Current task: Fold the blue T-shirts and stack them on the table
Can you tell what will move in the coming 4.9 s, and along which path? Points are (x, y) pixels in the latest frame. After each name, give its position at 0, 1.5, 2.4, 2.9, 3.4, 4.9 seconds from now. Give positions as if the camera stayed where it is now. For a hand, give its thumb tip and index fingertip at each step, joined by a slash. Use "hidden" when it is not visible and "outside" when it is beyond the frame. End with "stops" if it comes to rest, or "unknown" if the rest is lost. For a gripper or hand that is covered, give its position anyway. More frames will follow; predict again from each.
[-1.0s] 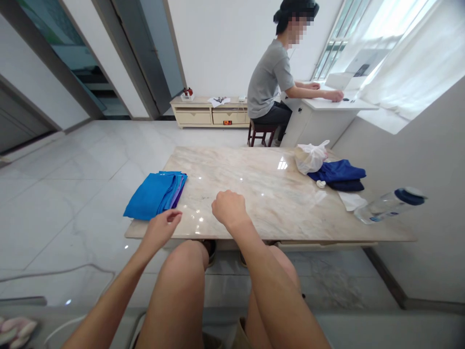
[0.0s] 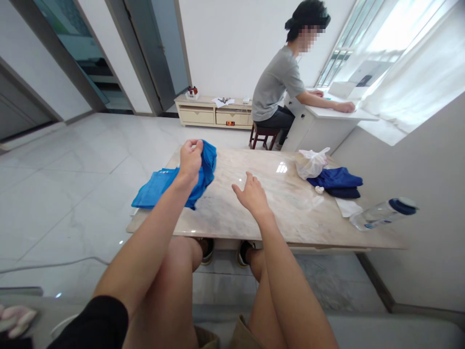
bright blue T-shirt with white PEAK logo: (203, 173) (237, 206) (229, 205) (228, 203) (231, 204) (236, 203)
left hand: (199, 139)/(196, 143) (232, 175)/(231, 177) (247, 202)/(243, 185) (230, 187)/(236, 185) (245, 200)/(236, 198) (244, 189)/(242, 189)
right hand: (236, 185)/(246, 174) (246, 178)/(248, 176) (252, 181)/(250, 184) (240, 198)/(243, 192) (260, 172)/(260, 175) (275, 164)/(274, 176)

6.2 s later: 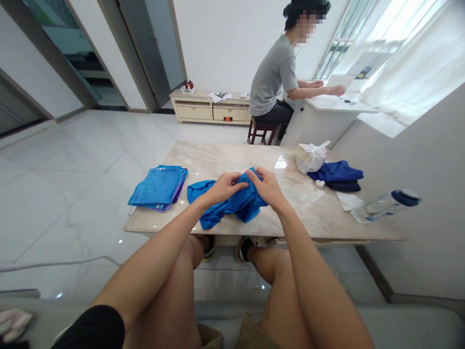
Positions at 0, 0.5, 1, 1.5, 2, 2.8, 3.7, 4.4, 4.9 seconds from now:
bright blue T-shirt with white PEAK logo: (231, 203) (230, 198) (233, 205) (227, 197) (231, 189) (230, 203) (220, 192) (228, 189) (197, 197)
left hand: (249, 183)/(242, 187) (240, 177)/(236, 170) (247, 185)/(244, 188) (223, 168)/(225, 172) (183, 161)/(184, 155) (245, 185)/(248, 185) (216, 160)/(219, 160) (188, 158)/(178, 159) (6, 76)/(48, 101)
right hand: (246, 171)/(249, 180) (251, 174)/(252, 182) (251, 169)/(258, 182) (248, 183)/(252, 189) (276, 171)/(272, 164) (249, 180)/(243, 180) (239, 187)/(237, 188) (281, 148)/(281, 158) unknown

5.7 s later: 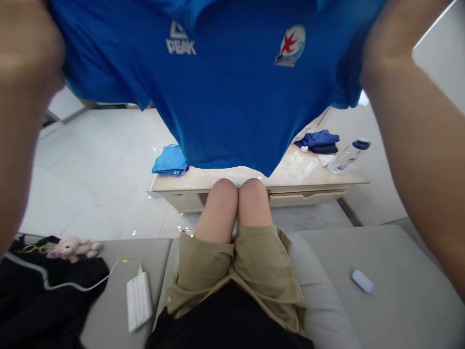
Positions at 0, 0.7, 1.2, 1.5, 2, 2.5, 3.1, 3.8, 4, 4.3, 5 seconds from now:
bright blue T-shirt with white PEAK logo: (229, 82) (235, 165) (235, 165) (236, 171) stops
right hand: outside (325, 144)/(322, 148) (261, 150)/(263, 144) (254, 172)/(258, 167) (254, 162)/(259, 156) (251, 156)/(255, 151) (267, 179)/(262, 178) (252, 236)/(272, 218) (253, 238)/(271, 219) (255, 237)/(269, 217) (252, 169)/(256, 163)

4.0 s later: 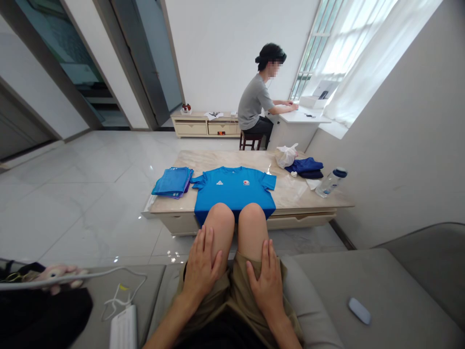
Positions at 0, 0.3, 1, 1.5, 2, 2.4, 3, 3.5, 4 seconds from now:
left hand: (217, 249)/(211, 227) (213, 248)/(208, 226) (218, 190)/(216, 184) (220, 188)/(218, 182) (217, 184)/(216, 183) (211, 182)/(209, 177) (208, 186)/(204, 181) stops
right hand: (249, 261)/(266, 241) (252, 260)/(264, 239) (248, 190)/(251, 185) (250, 189)/(254, 182) (268, 185)/(269, 182) (277, 181)/(281, 184) (278, 178)/(280, 180) (253, 171)/(255, 174) (253, 180)/(253, 178)

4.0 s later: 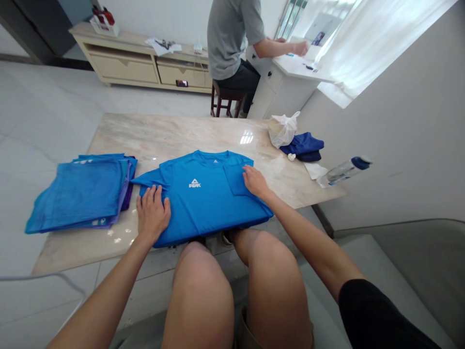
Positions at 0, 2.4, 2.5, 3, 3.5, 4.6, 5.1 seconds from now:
right hand: (244, 173)/(242, 167) (269, 192)/(270, 183) (269, 192)/(270, 183) (269, 192)/(270, 183) (269, 192)/(270, 183) (235, 188)/(232, 176) (226, 190)/(226, 177)

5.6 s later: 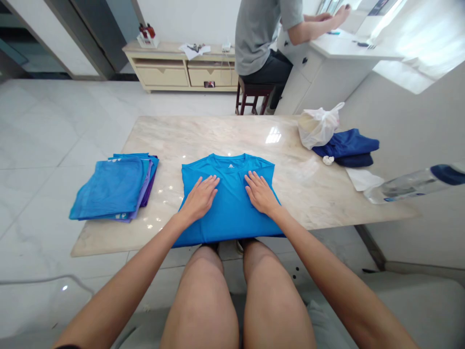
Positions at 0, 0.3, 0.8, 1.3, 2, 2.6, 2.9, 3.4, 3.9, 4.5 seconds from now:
bright blue T-shirt with white PEAK logo: (230, 199) (230, 199) (229, 211) (231, 212) (226, 210) (225, 168) (227, 208) stops
left hand: (217, 189)/(220, 179) (216, 193)/(218, 179) (202, 210)/(207, 200) (198, 196)/(196, 178) (186, 183)/(187, 180) (175, 93)/(169, 94) (172, 180)/(173, 178) (171, 221)/(182, 219) (177, 273)/(183, 254) (222, 290)/(222, 291)
right hand: (246, 189)/(244, 177) (244, 193)/(243, 178) (259, 207)/(251, 200) (266, 197)/(265, 178) (262, 180)/(261, 173) (274, 85)/(274, 91) (289, 169)/(280, 170) (283, 221)/(273, 217) (292, 239)/(282, 233) (269, 269)/(250, 275)

